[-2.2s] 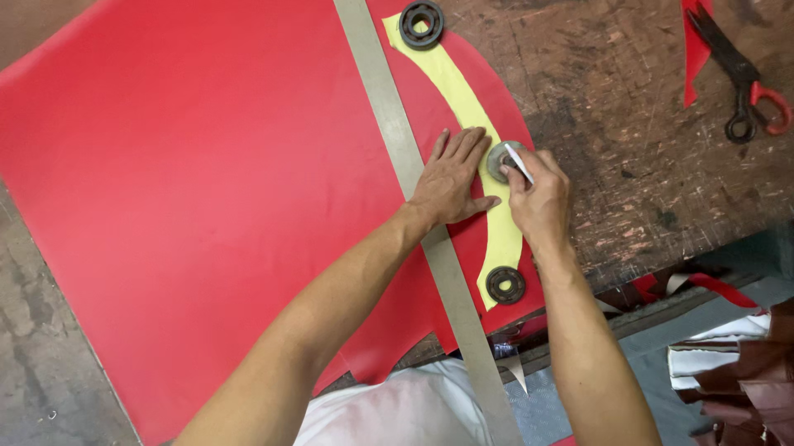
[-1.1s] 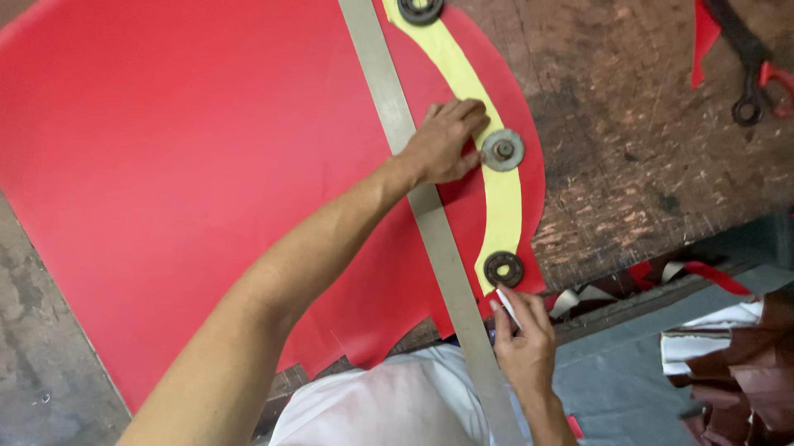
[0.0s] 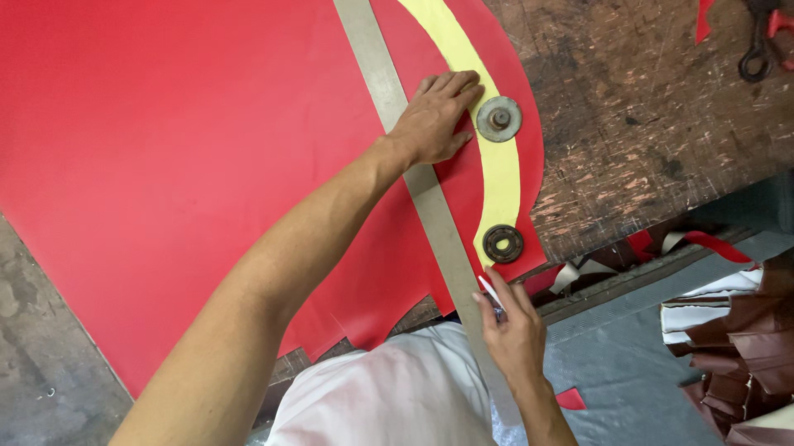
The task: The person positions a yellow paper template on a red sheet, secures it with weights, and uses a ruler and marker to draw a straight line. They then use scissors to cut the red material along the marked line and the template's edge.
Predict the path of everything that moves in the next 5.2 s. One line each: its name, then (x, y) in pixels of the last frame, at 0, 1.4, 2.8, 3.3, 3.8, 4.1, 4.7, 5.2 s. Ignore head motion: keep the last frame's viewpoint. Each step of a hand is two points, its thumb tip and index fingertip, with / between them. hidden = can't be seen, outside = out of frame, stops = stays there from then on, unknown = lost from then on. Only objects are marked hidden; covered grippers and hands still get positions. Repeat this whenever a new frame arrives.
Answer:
long metal ruler: (413, 164) (413, 154) (411, 148) (403, 142) stops
left hand: (467, 135)/(479, 85) (395, 15)/outside (377, 8)/outside (376, 7)/outside unknown
right hand: (477, 298)/(489, 273) (467, 302)/(482, 261) (468, 296)/(485, 257) (464, 299)/(480, 259) stops

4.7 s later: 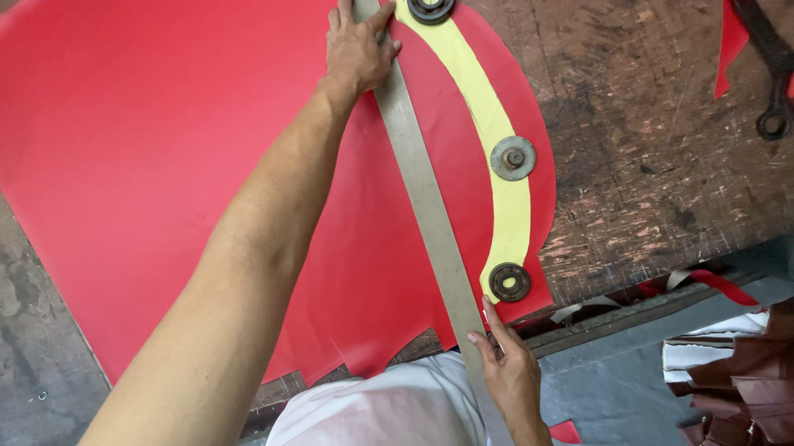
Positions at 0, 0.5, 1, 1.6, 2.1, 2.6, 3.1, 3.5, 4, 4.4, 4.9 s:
long metal ruler: (417, 173) (415, 172) (416, 171) (419, 171) (419, 169) (412, 169) (410, 176) (406, 179) (406, 164) (415, 131) (410, 98)
white marking pen: (489, 328) (488, 326) (490, 326) (493, 328) (496, 333) (494, 339) (499, 338) (487, 314) (516, 367) (544, 132) outside
left hand: (396, 46)/(390, 2) (394, 45)/(390, 2) (395, 40)/(383, 22) (395, 39)/outside (400, 40)/outside (460, 282)/(422, 189) (460, 295)/(423, 195) (458, 291)/(421, 193) (455, 271)/(425, 186) (422, 163)/(405, 116) (425, 150)/(392, 42)
right hand: (468, 337)/(484, 299) (468, 336)/(484, 297) (469, 335)/(486, 295) (468, 333)/(487, 293) (469, 331)/(486, 292) (468, 338)/(486, 299) (500, 357)/(507, 315) (495, 332)/(488, 305) (529, 371)/(520, 351) (517, 159)/(512, 123) outside

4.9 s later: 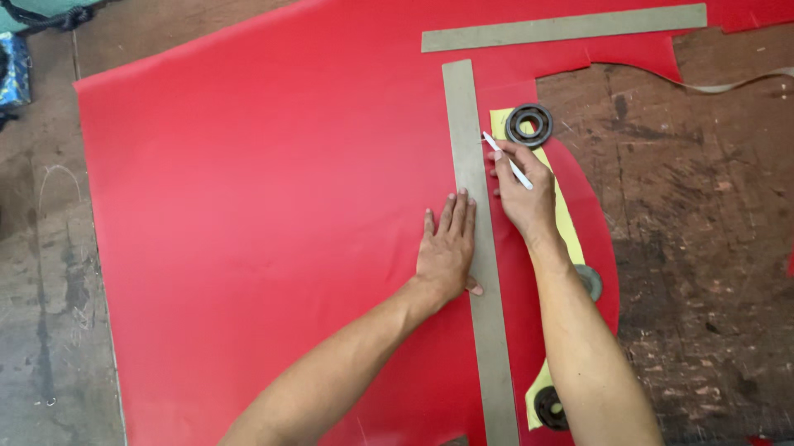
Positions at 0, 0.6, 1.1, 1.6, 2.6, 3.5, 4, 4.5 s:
long metal ruler: (484, 273) (486, 270) (491, 289) (568, 310) (792, 124) stops
white marking pen: (509, 161) (525, 193) (588, 360) outside (692, 416) (722, 272) (713, 204) (709, 228)
left hand: (476, 298)/(468, 199) (477, 293)/(469, 195) (487, 308)/(477, 207) (451, 326)/(423, 278) outside/(763, 424) outside (372, 441)/(361, 423) (554, 199)/(483, 117)
right hand: (500, 153)/(495, 143) (508, 186)/(499, 200) unknown

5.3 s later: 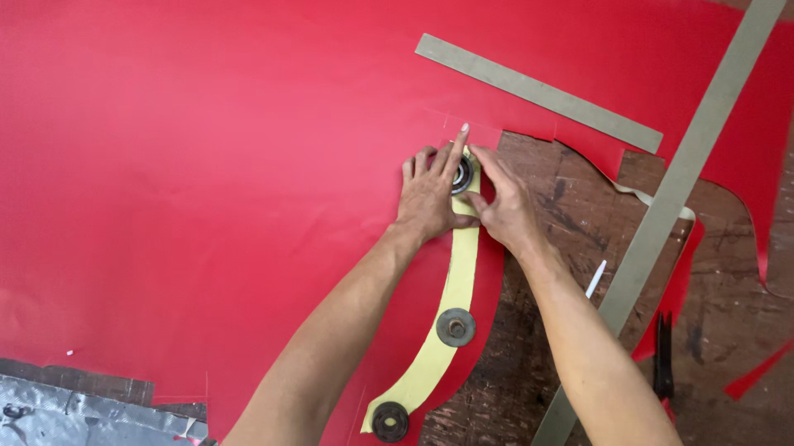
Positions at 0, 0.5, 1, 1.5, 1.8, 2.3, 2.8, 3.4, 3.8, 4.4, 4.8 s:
black and red scissors: (664, 372) (664, 372) (669, 380) (648, 398) (615, 443) outside outside outside outside outside outside
grey metal disc weight: (455, 327) (455, 327) (471, 323) (469, 321) (462, 326) (455, 339) (429, 360) stops
left hand: (473, 228)/(461, 130) (478, 225)/(473, 136) (464, 355)/(484, 309) (454, 348)/(483, 326) (454, 351)/(474, 318) (454, 360)/(468, 327) (348, 444)/(367, 409) outside/(367, 426) outside/(364, 424) stops
right hand: (464, 198)/(477, 145) (647, 411)/(688, 413) (632, 417)/(658, 411) (615, 423)/(658, 415) outside outside outside outside outside outside outside

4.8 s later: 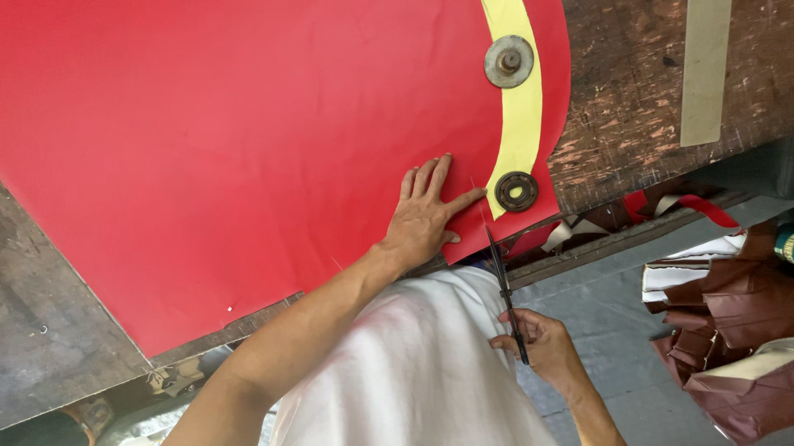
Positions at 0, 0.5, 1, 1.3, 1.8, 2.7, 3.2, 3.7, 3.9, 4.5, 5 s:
black and red scissors: (506, 294) (502, 283) (503, 272) (497, 260) (495, 255) (482, 292) (450, 297) (451, 270) (449, 265) stops
small black ball bearing: (516, 192) (516, 192) (516, 192) (516, 192) (516, 192) (487, 195) (498, 194) (507, 192) (510, 190) (512, 191) (499, 188)
left hand: (455, 243)/(483, 188) (457, 245)/(462, 160) (459, 245)/(457, 161) (458, 245)/(456, 160) (460, 243)/(456, 162) (488, 209)/(520, 189) (496, 205)/(523, 177) (485, 209)/(522, 178) (484, 210)/(520, 179) (485, 204)/(521, 176) (488, 202)/(519, 177)
right hand: (495, 340)/(498, 322) (489, 329)/(495, 312) (488, 318)/(494, 301) (481, 305)/(490, 290) (476, 300)/(485, 283) (469, 338)/(475, 321) (421, 329)/(422, 313) (405, 286)/(412, 284) (403, 279)/(410, 279) (402, 277)/(408, 280) (409, 273)/(417, 276)

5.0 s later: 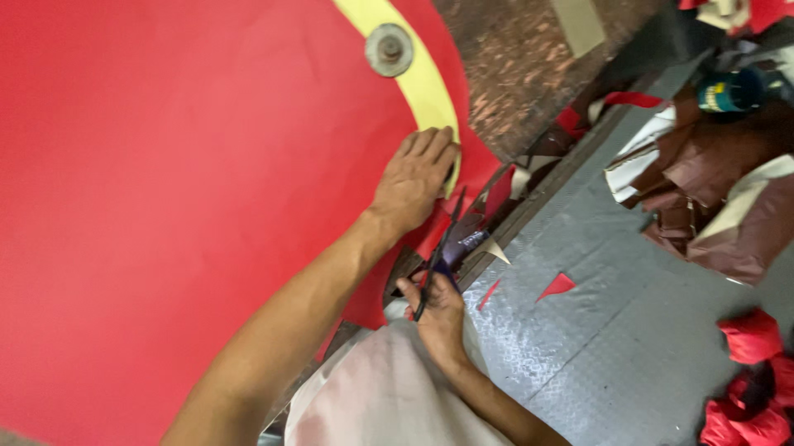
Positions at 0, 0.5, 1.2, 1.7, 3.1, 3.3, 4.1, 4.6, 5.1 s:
black and red scissors: (438, 254) (434, 251) (431, 248) (439, 254) (458, 229) (461, 224) (473, 203) (481, 189) (487, 174)
small black ball bearing: (448, 172) (441, 170) (443, 168) hidden (450, 167) (450, 167) (447, 161) (449, 154) (452, 154)
left hand: (441, 182)/(456, 146) (437, 190)/(452, 146) (436, 190)/(455, 144) (441, 180)/(456, 149) (442, 187)/(456, 141) (440, 184)/(454, 139) (438, 166)/(450, 131) (442, 168)/(451, 123) (446, 158)/(453, 122)
right hand: (401, 283)/(411, 282) (397, 283)/(408, 284) (394, 280)/(407, 282) (403, 283)/(416, 283) (426, 266)/(434, 265) (430, 260)/(442, 255) (447, 248)/(459, 242) (462, 234)/(474, 227) (472, 221)/(481, 213)

